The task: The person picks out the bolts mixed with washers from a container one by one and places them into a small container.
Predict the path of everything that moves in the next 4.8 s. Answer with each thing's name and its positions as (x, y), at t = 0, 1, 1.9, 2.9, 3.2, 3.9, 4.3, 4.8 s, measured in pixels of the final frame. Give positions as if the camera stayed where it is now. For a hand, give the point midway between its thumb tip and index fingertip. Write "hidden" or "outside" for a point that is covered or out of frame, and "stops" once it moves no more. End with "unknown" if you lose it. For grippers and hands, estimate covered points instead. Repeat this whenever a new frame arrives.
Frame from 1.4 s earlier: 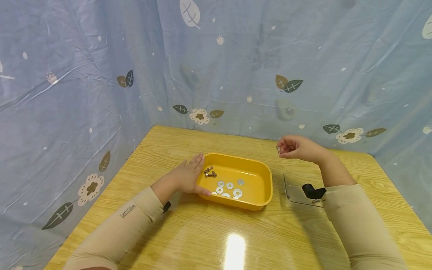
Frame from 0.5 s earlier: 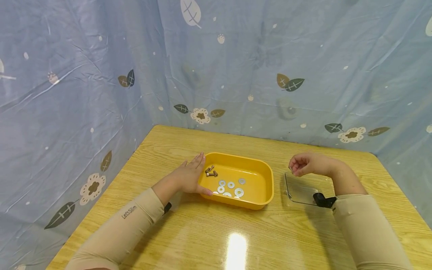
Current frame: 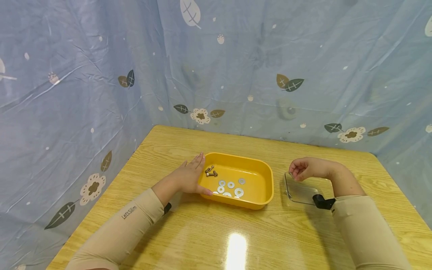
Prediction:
right hand: (296, 179) (293, 176) (250, 155) (218, 171) (217, 173) stops

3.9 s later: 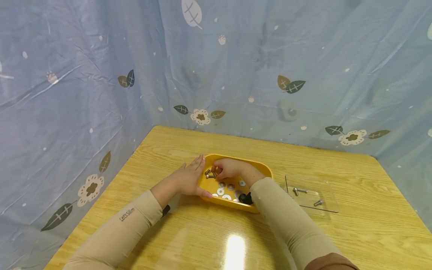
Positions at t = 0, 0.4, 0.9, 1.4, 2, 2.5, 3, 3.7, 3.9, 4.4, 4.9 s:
silver hex bolt: (215, 175) (215, 175) (215, 174) (217, 175) (222, 166) (235, 158) (255, 153) (286, 157) (292, 161) (300, 168) (300, 176)
right hand: (215, 177) (215, 177) (215, 177) (217, 177) (222, 168) (235, 161) (256, 156) (287, 160) (293, 163) (301, 170) (302, 179)

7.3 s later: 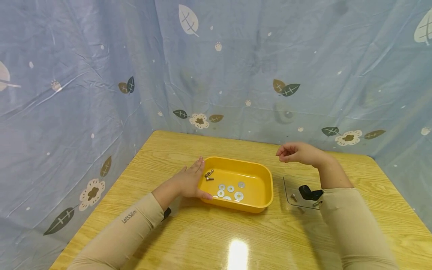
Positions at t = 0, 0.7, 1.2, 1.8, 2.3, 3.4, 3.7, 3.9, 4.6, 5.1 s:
right hand: (280, 159) (245, 153) (226, 157) (216, 169) (213, 178) (211, 183) (214, 183) (216, 183) (215, 182) (213, 187)

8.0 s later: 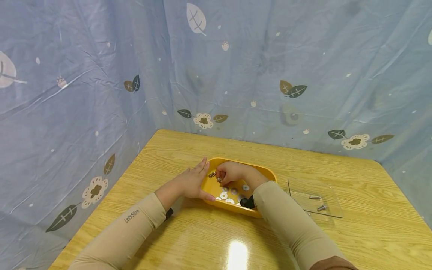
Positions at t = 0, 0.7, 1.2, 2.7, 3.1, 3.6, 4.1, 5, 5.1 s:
silver hex bolt: (219, 179) (218, 177) (221, 170) (289, 161) (301, 167) (305, 174) (304, 180) stops
right hand: (221, 184) (219, 180) (222, 174) (291, 166) (303, 172) (307, 178) (307, 182) (308, 186) (308, 186)

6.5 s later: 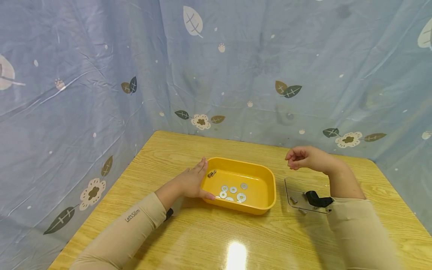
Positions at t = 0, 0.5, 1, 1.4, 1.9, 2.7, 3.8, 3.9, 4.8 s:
small silver bolt: (214, 173) (214, 173) (214, 173) (214, 173) (214, 173) (216, 173) (220, 176) (220, 177) (208, 187)
right hand: (290, 164) (262, 156) (235, 161) (222, 168) (218, 174) (217, 177) (222, 180) (222, 180) (215, 185)

